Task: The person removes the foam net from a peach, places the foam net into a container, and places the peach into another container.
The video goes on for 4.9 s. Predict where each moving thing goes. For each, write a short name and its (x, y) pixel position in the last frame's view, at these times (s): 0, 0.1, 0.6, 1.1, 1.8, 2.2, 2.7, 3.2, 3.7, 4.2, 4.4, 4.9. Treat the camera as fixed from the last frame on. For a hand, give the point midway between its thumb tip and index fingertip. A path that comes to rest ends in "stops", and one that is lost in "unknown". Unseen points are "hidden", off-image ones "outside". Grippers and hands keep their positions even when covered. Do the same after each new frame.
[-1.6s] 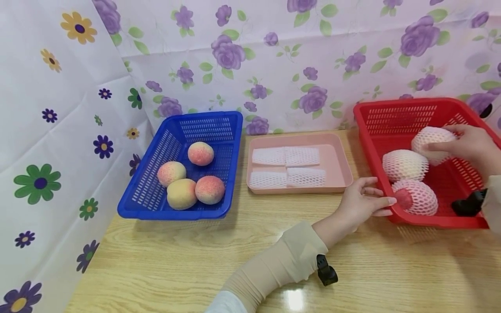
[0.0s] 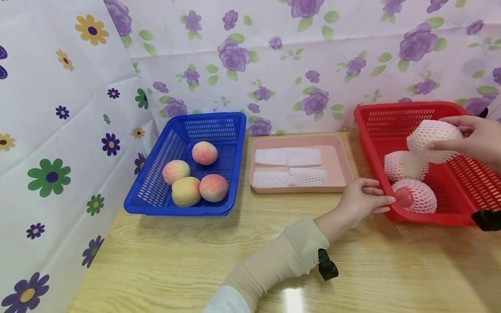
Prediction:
pink and yellow peach: (434, 141) (435, 140) (426, 147) (408, 163) (387, 171) (362, 183) (339, 200) (321, 211) (309, 217) (305, 219) stops
white foam net: (434, 141) (435, 140) (426, 147) (411, 163) (389, 171) (364, 183) (341, 200) (323, 211) (311, 217) (306, 220) stops
left hand: (380, 189) (380, 190) (374, 180) (378, 166) (366, 172) (343, 184) (322, 200) (304, 210) (299, 212) (295, 215) stops
right hand: (428, 132) (428, 131) (422, 137) (404, 154) (383, 164) (360, 177) (338, 194) (319, 206) (306, 212) (302, 215) stops

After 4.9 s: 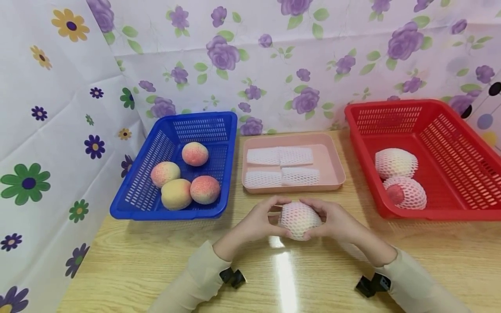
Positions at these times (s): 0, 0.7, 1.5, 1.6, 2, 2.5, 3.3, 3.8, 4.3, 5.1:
pink and yellow peach: (299, 220) (298, 220) (298, 221) (299, 221) (301, 219) (301, 221) (304, 224) (301, 215) (298, 208) (275, 205)
white foam net: (301, 220) (300, 220) (300, 221) (302, 221) (305, 219) (305, 221) (311, 223) (309, 215) (306, 208) (323, 202)
left hand: (288, 215) (289, 215) (293, 218) (295, 218) (290, 209) (290, 214) (299, 219) (293, 211) (288, 205) (267, 203)
right hand: (297, 216) (299, 216) (300, 218) (301, 218) (302, 210) (303, 213) (308, 218) (308, 210) (313, 206) (335, 203)

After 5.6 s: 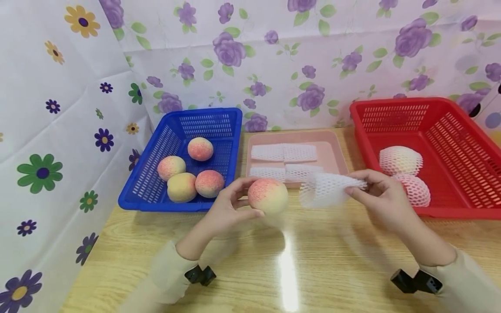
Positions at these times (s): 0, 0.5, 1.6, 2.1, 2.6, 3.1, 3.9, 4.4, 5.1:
pink and yellow peach: (268, 197) (220, 159) (191, 147) (197, 157) (197, 160) (201, 165) stops
white foam net: (327, 189) (311, 156) (267, 144) (263, 154) (263, 157) (262, 157) (266, 160) stops
left hand: (258, 195) (212, 162) (187, 147) (192, 156) (194, 159) (197, 162) (193, 151) (205, 136) (232, 131)
right hand: (340, 185) (320, 144) (274, 138) (269, 148) (270, 152) (270, 150) (270, 141) (290, 120) (330, 106)

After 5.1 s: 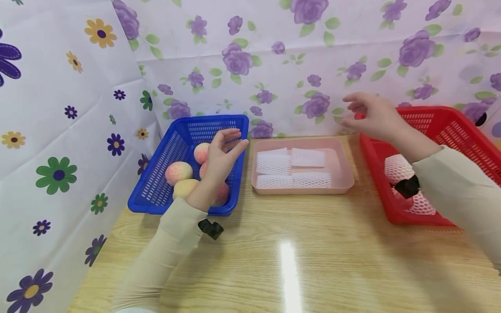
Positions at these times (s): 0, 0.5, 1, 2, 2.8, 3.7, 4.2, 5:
pink and yellow peach: (399, 169) (399, 169) (399, 169) (399, 169) (402, 169) (399, 168) (398, 163) (408, 152)
white foam net: (399, 169) (399, 169) (399, 169) (399, 169) (402, 169) (399, 168) (398, 163) (408, 152)
left hand: (240, 136) (263, 139) (306, 155) (376, 188) (383, 189) stops
right hand: (336, 113) (367, 123) (385, 134) (395, 156) (392, 166) (389, 166) (387, 159) (398, 148)

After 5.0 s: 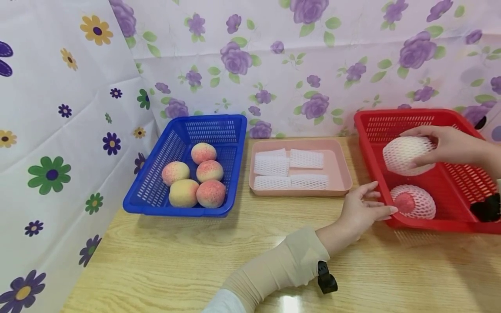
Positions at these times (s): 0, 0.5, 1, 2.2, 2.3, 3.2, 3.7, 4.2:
pink and yellow peach: (408, 155) (410, 155) (404, 165) (360, 196) (354, 201) (321, 233) (315, 237) (312, 234)
white foam net: (408, 155) (410, 155) (404, 165) (360, 196) (354, 201) (321, 233) (315, 237) (312, 234)
left hand: (381, 194) (378, 194) (364, 176) (340, 196) (335, 200) (307, 228) (300, 233) (297, 228)
right hand: (397, 151) (400, 151) (397, 159) (353, 189) (348, 193) (318, 225) (310, 230) (311, 225)

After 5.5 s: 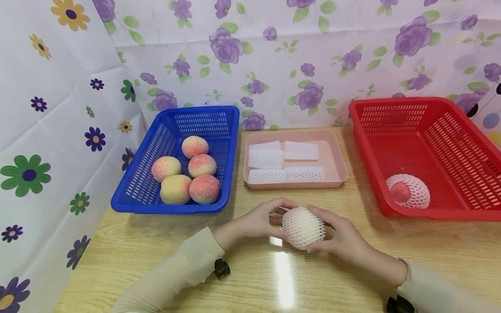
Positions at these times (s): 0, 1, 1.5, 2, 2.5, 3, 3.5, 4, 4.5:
pink and yellow peach: (303, 227) (308, 226) (310, 227) (309, 226) (309, 226) (311, 224) (314, 218) (315, 220) (313, 216)
white foam net: (304, 227) (310, 226) (313, 227) (314, 226) (314, 226) (315, 224) (318, 218) stops
left hand: (291, 220) (302, 220) (308, 222) (306, 219) (290, 217) (295, 216) (295, 211) (300, 213) (301, 209)
right hand: (302, 226) (311, 225) (317, 225) (318, 225) (315, 223) (313, 222) (316, 215) (319, 213) (320, 212)

